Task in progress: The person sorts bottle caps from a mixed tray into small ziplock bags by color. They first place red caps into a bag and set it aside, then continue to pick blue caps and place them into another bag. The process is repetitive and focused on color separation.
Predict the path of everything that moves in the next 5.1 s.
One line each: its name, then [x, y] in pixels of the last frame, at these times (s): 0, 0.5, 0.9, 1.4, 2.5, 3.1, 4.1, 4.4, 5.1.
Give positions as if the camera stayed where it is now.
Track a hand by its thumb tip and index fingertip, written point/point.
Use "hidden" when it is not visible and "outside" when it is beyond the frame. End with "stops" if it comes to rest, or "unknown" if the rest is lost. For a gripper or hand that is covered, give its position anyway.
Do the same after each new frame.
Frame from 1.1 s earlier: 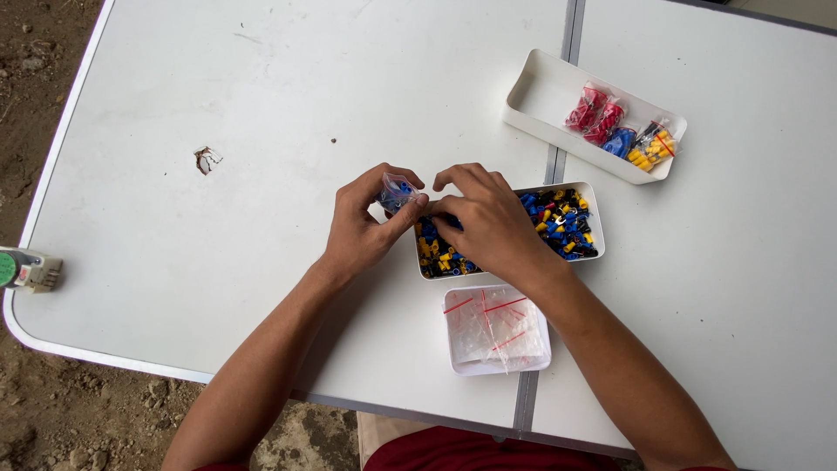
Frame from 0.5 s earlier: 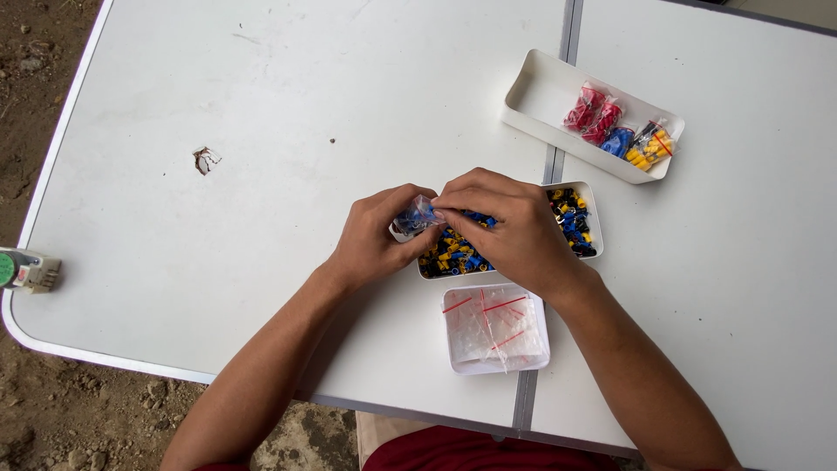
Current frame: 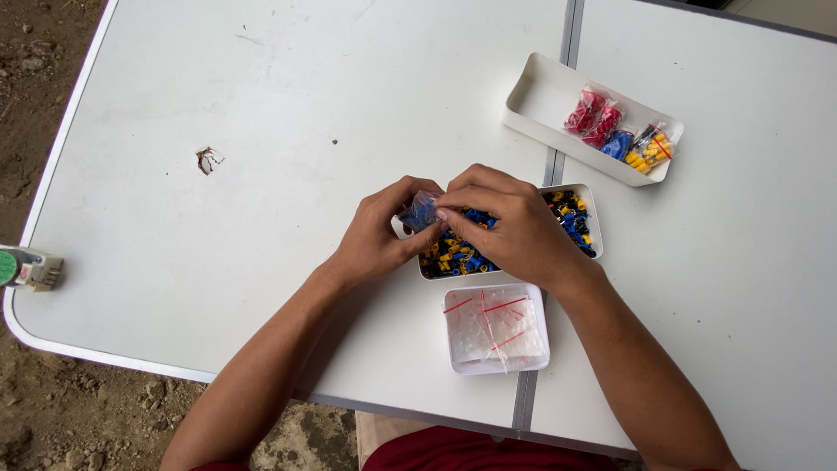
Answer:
small clear ziplock bag of blue pieces: [418, 212] [417, 214] [414, 228] [418, 213] [425, 212] [393, 180] stops
left hand: [444, 225]/[439, 190] [440, 226]/[442, 197] [441, 227]/[448, 216] [443, 225]/[448, 201] [436, 235]/[456, 200] [393, 173]/[412, 168] stops
right hand: [445, 211]/[435, 208] [441, 225]/[431, 212] [449, 234]/[434, 230] [448, 225]/[429, 212] [450, 219]/[438, 212] [442, 215]/[436, 214] [485, 215]/[475, 212] [464, 217]/[455, 211] [441, 221]/[442, 219]

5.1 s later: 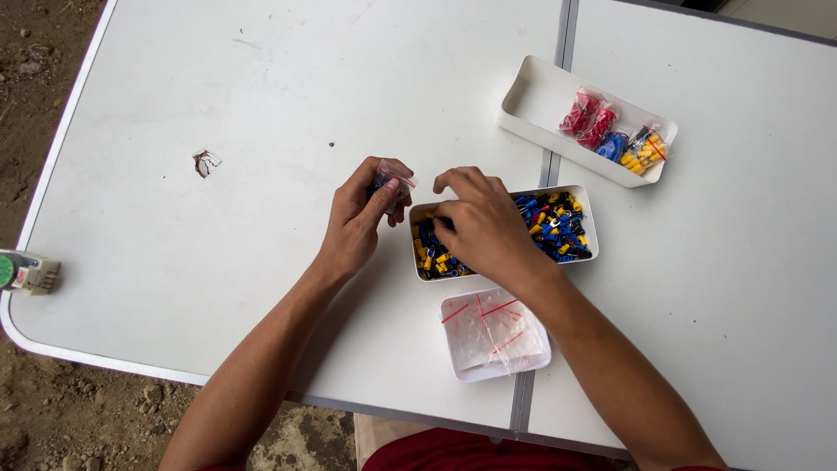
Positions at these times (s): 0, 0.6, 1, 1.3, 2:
small clear ziplock bag of blue pieces: [394, 182] [396, 185] [396, 185] [396, 185] [411, 218]
left hand: [395, 177]/[412, 176] [401, 181]/[417, 180] [401, 183]/[417, 180] [403, 182]/[418, 179] [436, 231]/[432, 207]
right hand: [439, 223]/[440, 222] [479, 217]/[471, 215] [444, 227]/[437, 218] [436, 227]/[429, 223] [447, 205]/[441, 200]

